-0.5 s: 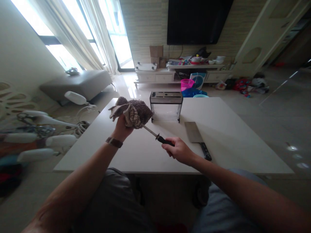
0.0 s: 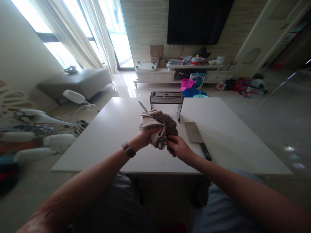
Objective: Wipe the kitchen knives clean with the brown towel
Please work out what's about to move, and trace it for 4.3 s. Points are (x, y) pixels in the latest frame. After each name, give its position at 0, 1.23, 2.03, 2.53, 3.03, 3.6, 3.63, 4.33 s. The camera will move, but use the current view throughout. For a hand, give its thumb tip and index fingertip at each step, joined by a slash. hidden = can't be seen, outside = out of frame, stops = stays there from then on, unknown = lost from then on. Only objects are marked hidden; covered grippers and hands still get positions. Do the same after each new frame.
brown towel: (158, 127) (141, 118) (141, 118) (135, 115) (158, 127) (140, 117) stops
black-handled honing steel: (157, 126) (154, 129) (153, 128) (152, 128) (157, 126) (154, 129) stops
left hand: (161, 128)/(161, 126) (140, 112)/(142, 112) (143, 113)/(141, 109) (136, 111)/(137, 109) (161, 125)/(160, 121) (141, 113)/(140, 111) (140, 113)/(139, 110) (140, 114)/(140, 113)

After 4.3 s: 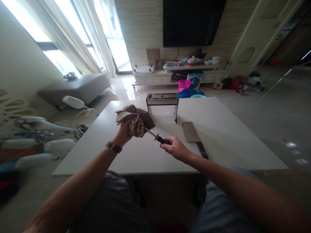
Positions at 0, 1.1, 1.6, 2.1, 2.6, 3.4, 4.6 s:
brown towel: (136, 120) (152, 127) (137, 119) (133, 118) (151, 125) (138, 120) (142, 121)
left hand: (136, 117)/(136, 115) (157, 125)/(155, 121) (139, 116)/(136, 110) (135, 115)/(132, 112) (151, 122)/(152, 122) (139, 116)/(137, 112) (144, 118)/(143, 115)
right hand: (160, 146)/(161, 147) (159, 140)/(162, 145) (159, 142)/(161, 148) (162, 142)/(164, 142) (161, 138)/(164, 142) (160, 140)/(164, 143) (159, 140)/(162, 145)

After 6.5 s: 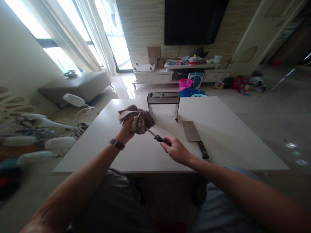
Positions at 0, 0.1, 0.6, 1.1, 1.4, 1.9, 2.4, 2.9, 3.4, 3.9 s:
brown towel: hidden (137, 119) (152, 126) (137, 120) (140, 121) (141, 122) (142, 122) (143, 123) (143, 123) (149, 126)

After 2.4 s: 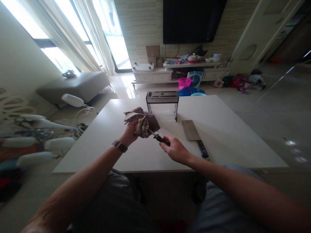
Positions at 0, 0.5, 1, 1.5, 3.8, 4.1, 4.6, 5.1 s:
brown towel: (142, 122) (143, 123) (143, 123) (149, 126) (172, 128) (183, 118) (181, 117) (193, 112)
black-handled honing steel: (150, 131) (150, 132) (150, 132) (152, 132) (166, 138) (175, 126) (175, 119) (180, 126)
left hand: (143, 119)/(145, 117) (144, 119)/(145, 117) (144, 119)/(146, 117) (149, 122)/(151, 121) (157, 127)/(163, 132) (164, 137)/(164, 141) (168, 133)/(162, 140) (171, 139)/(165, 146)
right hand: (159, 143)/(162, 146) (159, 144)/(162, 146) (159, 144)/(162, 146) (160, 143)/(163, 146) (167, 132)/(168, 128) (176, 123)/(178, 117) (180, 123)/(178, 117) unknown

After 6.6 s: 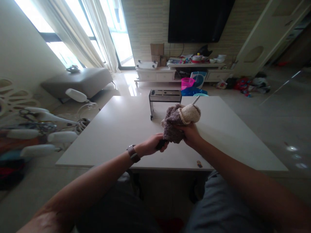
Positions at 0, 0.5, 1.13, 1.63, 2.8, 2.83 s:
brown towel: (179, 121) (206, 106) (177, 124) (205, 108) (206, 108) (209, 108)
left hand: (169, 137)/(167, 142) (169, 130)/(164, 141) (166, 135)/(163, 142) (170, 132)/(166, 143) (171, 136)/(167, 140) (171, 136)/(167, 140)
right hand: (172, 126)/(177, 115) (198, 106)/(197, 101) (170, 129)/(176, 116) (199, 106)/(197, 103) (200, 106)/(197, 102) (203, 104)/(200, 101)

